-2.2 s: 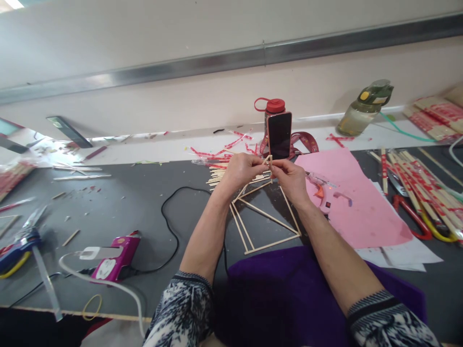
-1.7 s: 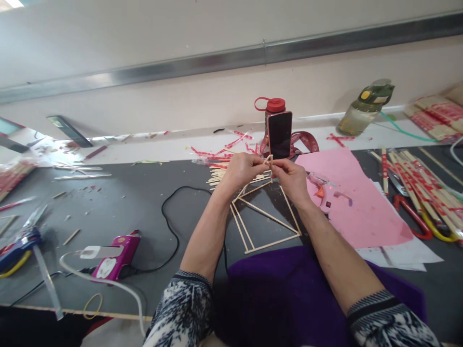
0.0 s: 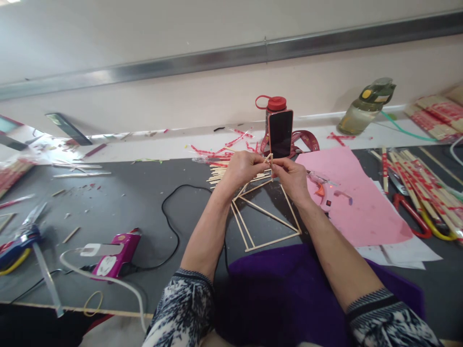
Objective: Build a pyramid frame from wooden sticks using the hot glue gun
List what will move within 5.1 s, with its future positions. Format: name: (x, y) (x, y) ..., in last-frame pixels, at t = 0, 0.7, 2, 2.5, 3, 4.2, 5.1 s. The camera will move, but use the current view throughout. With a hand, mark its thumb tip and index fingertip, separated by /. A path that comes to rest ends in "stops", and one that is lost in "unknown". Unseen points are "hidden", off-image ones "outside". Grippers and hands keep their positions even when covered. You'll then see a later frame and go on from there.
left hand: (268, 165)/(263, 172) (266, 167)/(267, 167) (262, 179)/(265, 181) (265, 182)/(265, 180) (265, 182)/(267, 181) (269, 183)/(269, 183) (270, 185)/(270, 185)
right hand: (272, 165)/(269, 163) (274, 166)/(269, 162) (270, 169)/(266, 167) (270, 171)/(266, 171) (275, 176)/(270, 171) (333, 204)/(335, 204) (329, 196)/(328, 193)

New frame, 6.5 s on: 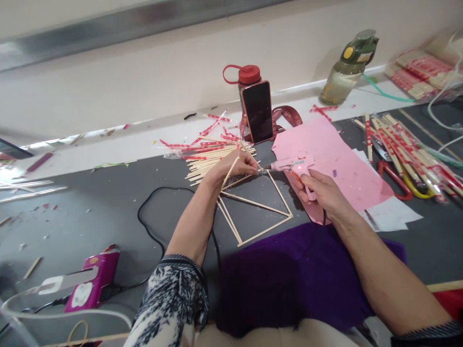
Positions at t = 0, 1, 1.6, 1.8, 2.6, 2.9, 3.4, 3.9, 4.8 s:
pink hot glue gun: (298, 169) (320, 164) stops
wooden stick: (248, 157) (252, 155) (258, 159) (265, 169) (271, 169) (261, 161) stops
right hand: (299, 176)/(298, 181) (322, 171)/(328, 175) (271, 183)/(275, 181) (274, 181)/(275, 179) (272, 181)/(272, 180) (272, 182)/(272, 180) (272, 182)/(271, 181) (271, 182)/(270, 181) (261, 168)/(255, 167)

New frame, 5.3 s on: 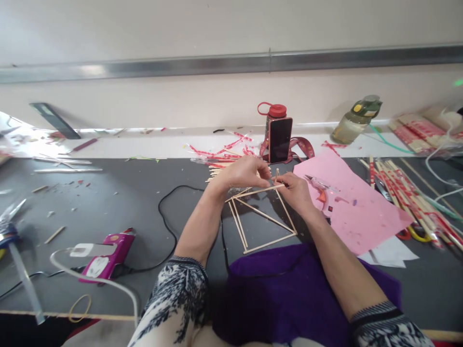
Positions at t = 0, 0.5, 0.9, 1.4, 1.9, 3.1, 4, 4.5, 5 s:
wooden stick: (258, 191) (254, 189) (255, 184) stops

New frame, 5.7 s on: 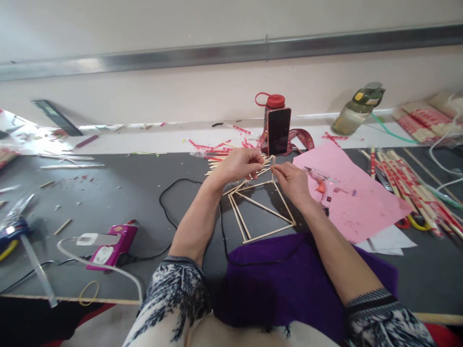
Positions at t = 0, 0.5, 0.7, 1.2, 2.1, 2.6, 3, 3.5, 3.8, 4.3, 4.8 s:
wooden stick: (265, 207) (265, 207) (265, 207) (265, 207) (265, 207) (265, 207) (265, 207) (265, 207) (259, 208) (260, 210) (276, 203)
left hand: (261, 169)/(262, 170) (261, 170)/(263, 170) (261, 170)/(263, 170) (262, 170)/(263, 171) (265, 170)/(265, 168) (265, 172)/(265, 168) (263, 172)/(264, 169) (262, 178)/(262, 178) (260, 178)/(262, 180) (257, 180)/(258, 182) (257, 181)/(257, 182)
right hand: (274, 170)/(270, 170) (274, 170)/(270, 170) (274, 170)/(270, 170) (273, 170)/(269, 171) (274, 170)/(270, 169) (271, 173)/(271, 167) (271, 175)/(270, 167) (268, 200)/(268, 200) (264, 207)/(263, 209) (269, 210)/(266, 210) (281, 208)/(275, 210)

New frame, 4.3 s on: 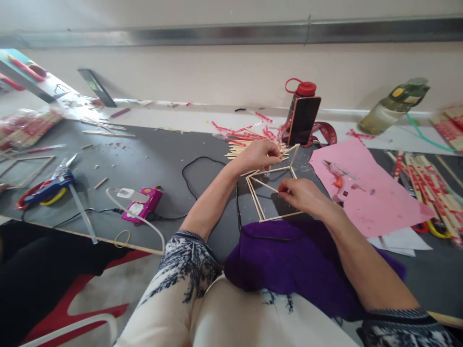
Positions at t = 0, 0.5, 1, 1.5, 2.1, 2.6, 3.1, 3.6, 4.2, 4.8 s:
wooden stick: (276, 191) (293, 185) (303, 187) (308, 183) (310, 178) (310, 178) stops
wooden stick: (276, 157) (279, 156) (280, 157) (279, 156) (283, 158) (288, 160) (281, 158) (282, 157) (283, 156) (280, 157)
left hand: (277, 162)/(278, 164) (278, 163)/(277, 165) (277, 163)/(277, 165) (276, 162)/(278, 163) (283, 160)/(284, 153) (297, 158)/(304, 145) (302, 150)/(305, 146) (303, 145)/(305, 145) (302, 144)/(304, 145) (300, 142)/(300, 141)
right hand: (284, 193)/(280, 193) (297, 191)/(291, 192) (307, 194)/(302, 197) (309, 191)/(304, 192) (310, 186)/(304, 187) (310, 185)/(304, 185) stops

